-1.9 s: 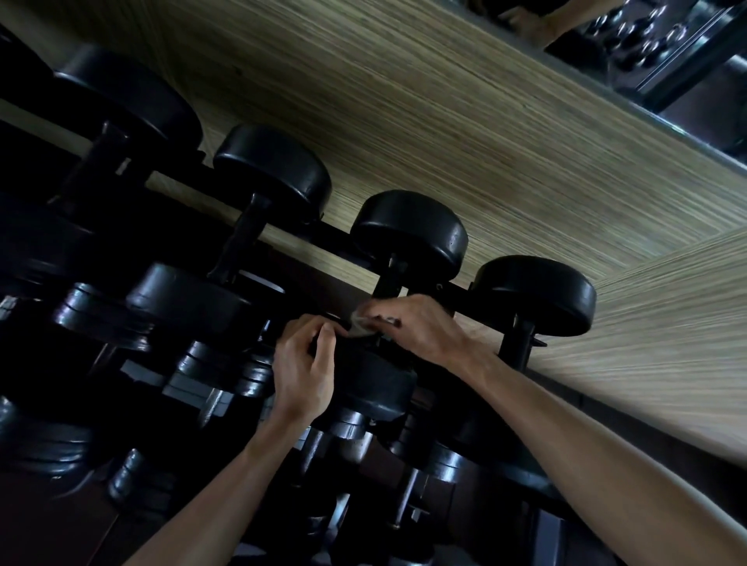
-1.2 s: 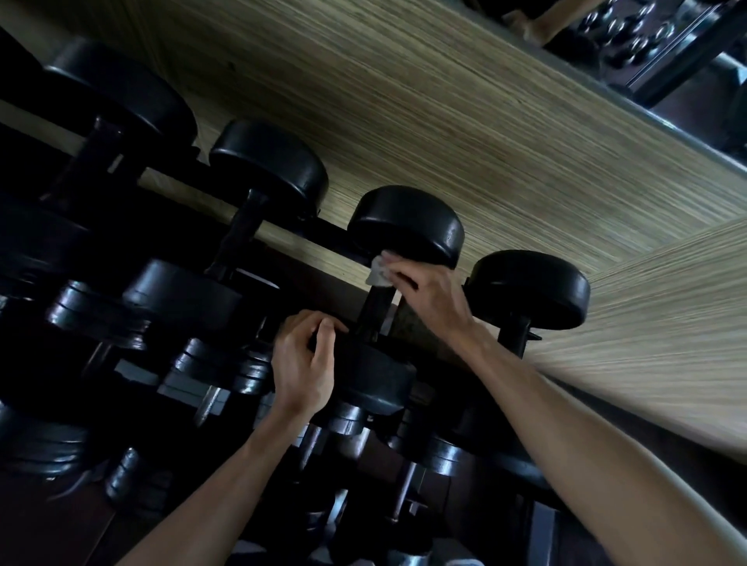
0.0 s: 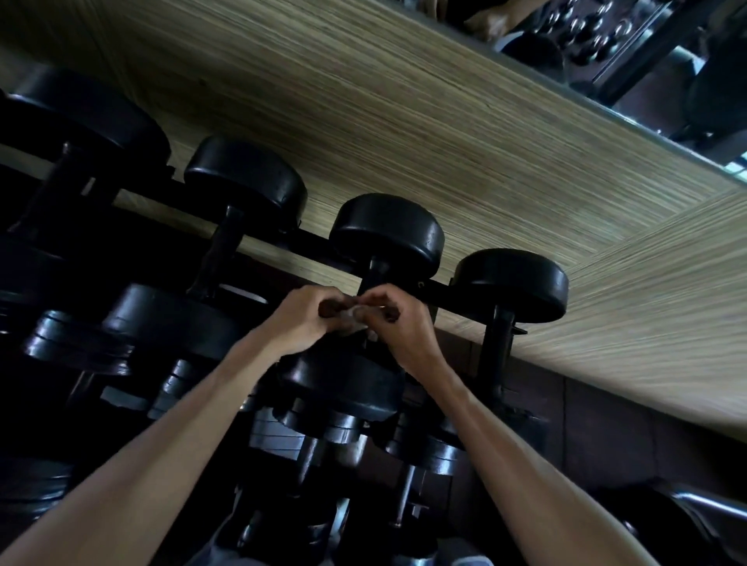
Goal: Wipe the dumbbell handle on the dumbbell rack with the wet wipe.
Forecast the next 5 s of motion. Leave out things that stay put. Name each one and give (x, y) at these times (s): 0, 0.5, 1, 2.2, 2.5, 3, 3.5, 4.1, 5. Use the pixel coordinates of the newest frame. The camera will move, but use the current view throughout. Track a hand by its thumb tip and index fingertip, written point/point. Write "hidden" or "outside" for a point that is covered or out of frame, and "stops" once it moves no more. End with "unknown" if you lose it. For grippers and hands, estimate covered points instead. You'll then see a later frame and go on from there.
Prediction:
white wet wipe: (351, 316) (365, 273) (367, 265) (357, 281) (362, 264) (350, 305) (352, 321) (357, 324) (233, 295)
left hand: (357, 326)/(356, 311) (359, 281)/(361, 268) (368, 265)/(362, 264) (357, 289)/(358, 291) (361, 268)/(366, 270) (352, 304)/(361, 311) (357, 325)/(348, 326) (356, 329)/(349, 322) (169, 278)/(192, 287)
right hand: (358, 311)/(359, 303) (384, 336)/(373, 329) (391, 340)/(369, 342) (395, 343)/(370, 346) (393, 344)/(369, 346) (393, 344)/(369, 350) (392, 347)/(370, 353) (363, 341)/(385, 302) (233, 288)/(242, 294)

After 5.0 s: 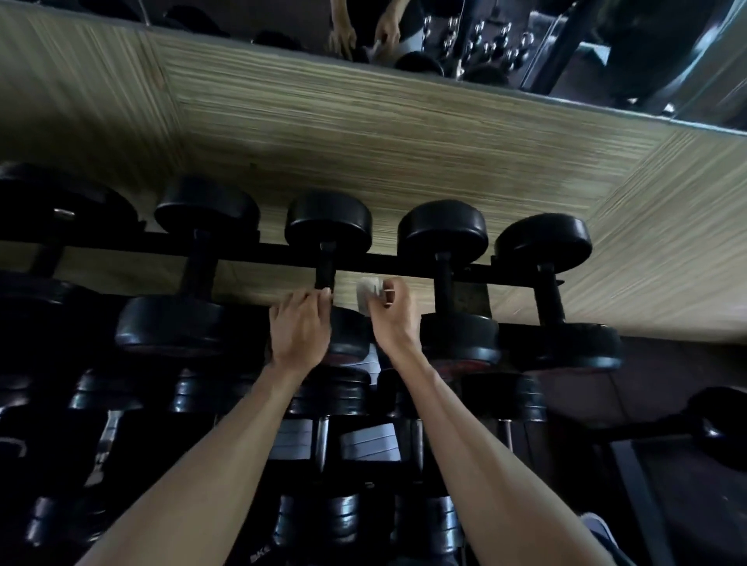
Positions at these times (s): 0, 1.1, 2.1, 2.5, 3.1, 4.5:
white wet wipe: (369, 293) (343, 267) (344, 260) (343, 255) (343, 247) (344, 275)
left hand: (324, 292)/(326, 303) (311, 297)/(318, 296) stops
right hand: (369, 287)/(375, 291) (351, 270)/(351, 282) (347, 255)/(353, 273) (343, 250)/(344, 268) (342, 246)/(339, 263) (350, 268)/(347, 286)

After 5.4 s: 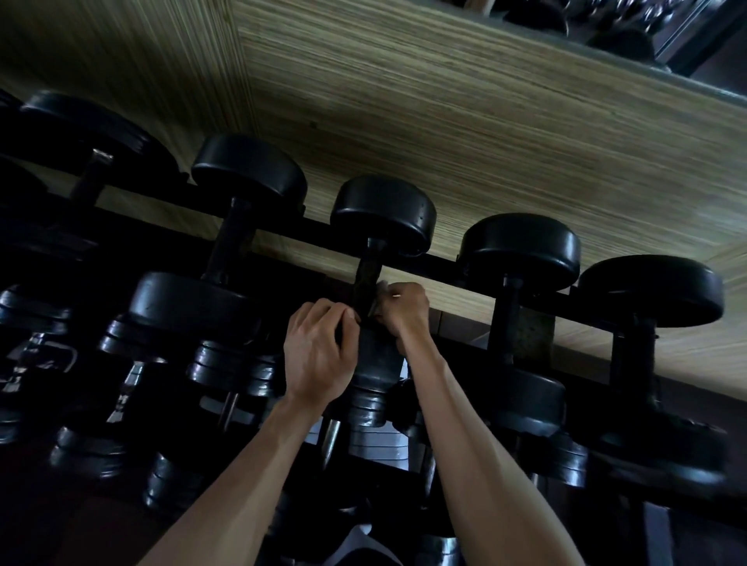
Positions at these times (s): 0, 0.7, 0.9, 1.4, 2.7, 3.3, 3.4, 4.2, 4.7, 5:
white wet wipe: (379, 295) (377, 306) (378, 300) (357, 281) (356, 262) (353, 277) (347, 282) (346, 296) (350, 296) (351, 300)
left hand: (343, 311)/(351, 323) (342, 312)/(351, 322) (347, 307)/(349, 306) (352, 275)/(351, 279) (358, 256)/(361, 266) (353, 268)/(358, 285) (351, 270)/(356, 285) (354, 285)/(345, 310) (353, 293)/(344, 313) (357, 291)/(352, 307)
right hand: (383, 288)/(377, 306) (378, 294)/(376, 316) (387, 290)/(377, 302) (377, 285)/(370, 281) (388, 318)/(370, 329) (393, 325)/(371, 327) (393, 326)/(372, 326) (392, 327)/(372, 327) (393, 327)/(372, 326) (380, 319)/(369, 309)

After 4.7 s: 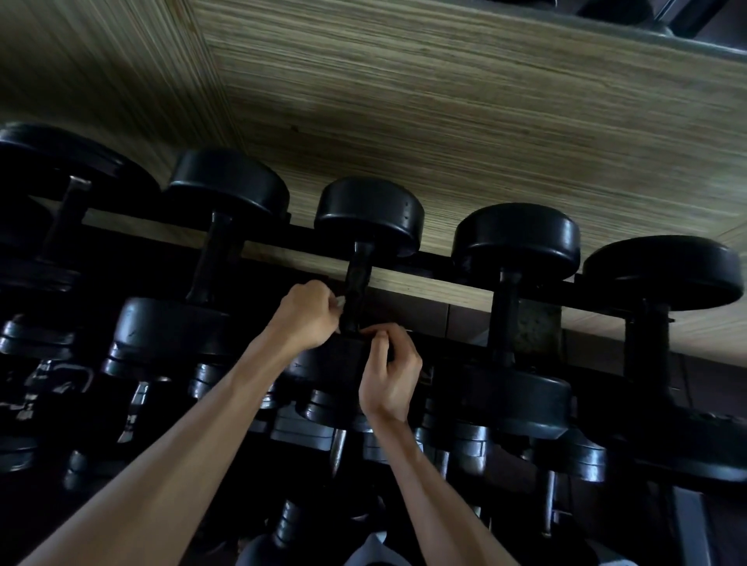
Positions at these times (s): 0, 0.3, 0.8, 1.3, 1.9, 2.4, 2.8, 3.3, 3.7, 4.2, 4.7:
white wet wipe: (338, 305) (337, 310) (352, 316) (344, 319) (342, 306) (341, 300) (345, 295) (353, 271) (348, 265) (349, 262) (347, 271)
left hand: (341, 301)/(334, 323) (343, 300)/(340, 317) (324, 306)/(333, 301) (312, 308)/(326, 305) (303, 311)/(320, 307) (303, 310)/(321, 309) (302, 312)/(322, 310) (305, 316)/(324, 319) stops
right hand: (383, 335)/(361, 335) (369, 328)/(357, 317) (355, 314)/(363, 301) (363, 328)/(340, 310) (358, 310)/(343, 291) (358, 306)/(341, 291) (360, 300)/(347, 284) (362, 287)/(352, 271) (355, 272)/(348, 249) (349, 272)/(339, 263) (357, 264)/(347, 259)

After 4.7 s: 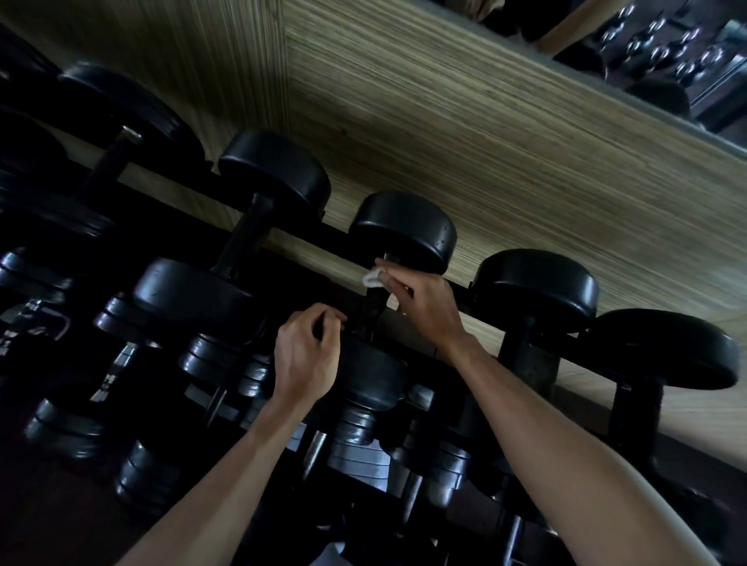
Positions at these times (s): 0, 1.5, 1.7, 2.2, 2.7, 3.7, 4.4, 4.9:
white wet wipe: (375, 279) (319, 294) (284, 290) (222, 263) (238, 255) (233, 258) (266, 216) (268, 210)
left hand: (327, 314)/(345, 320) (317, 302)/(321, 282) (272, 282)/(276, 274) (208, 264)/(214, 247) (227, 254)/(229, 242) (215, 249)/(221, 241) (201, 248)/(208, 240) (199, 245)/(208, 243)
right hand: (386, 275)/(376, 268) (326, 294)/(320, 298) (279, 313)/(280, 286) (226, 266)/(230, 261) (241, 251)/(249, 249) (237, 251)/(239, 245) (262, 215)/(255, 229) (270, 205)/(260, 213)

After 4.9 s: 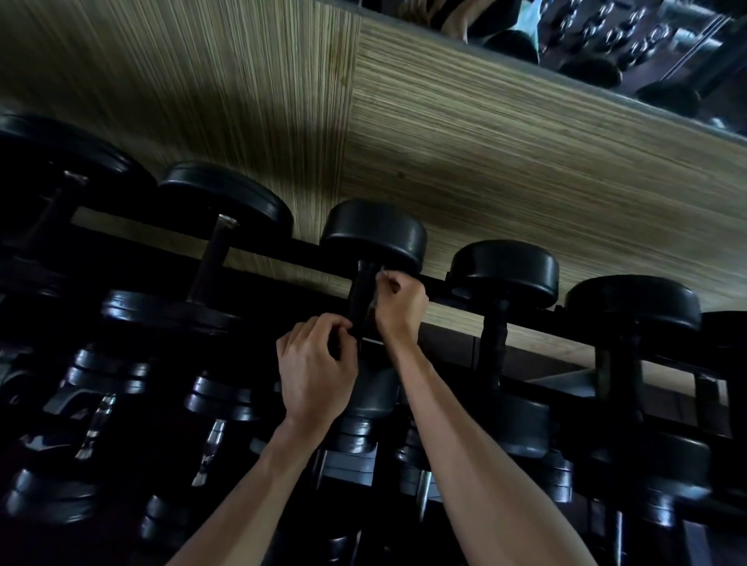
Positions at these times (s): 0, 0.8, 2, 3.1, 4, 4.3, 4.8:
white wet wipe: (381, 277) (377, 296) (373, 317) (370, 287) (364, 313) (373, 275) (364, 310)
left hand: (343, 331)/(349, 326) (345, 340)/(345, 350) stops
right hand: (382, 272)/(372, 281) (378, 298)/(369, 302) (372, 316)/(364, 321) (371, 284)/(367, 293) (366, 315)/(364, 318) (376, 277)/(371, 279) (367, 311)/(360, 312)

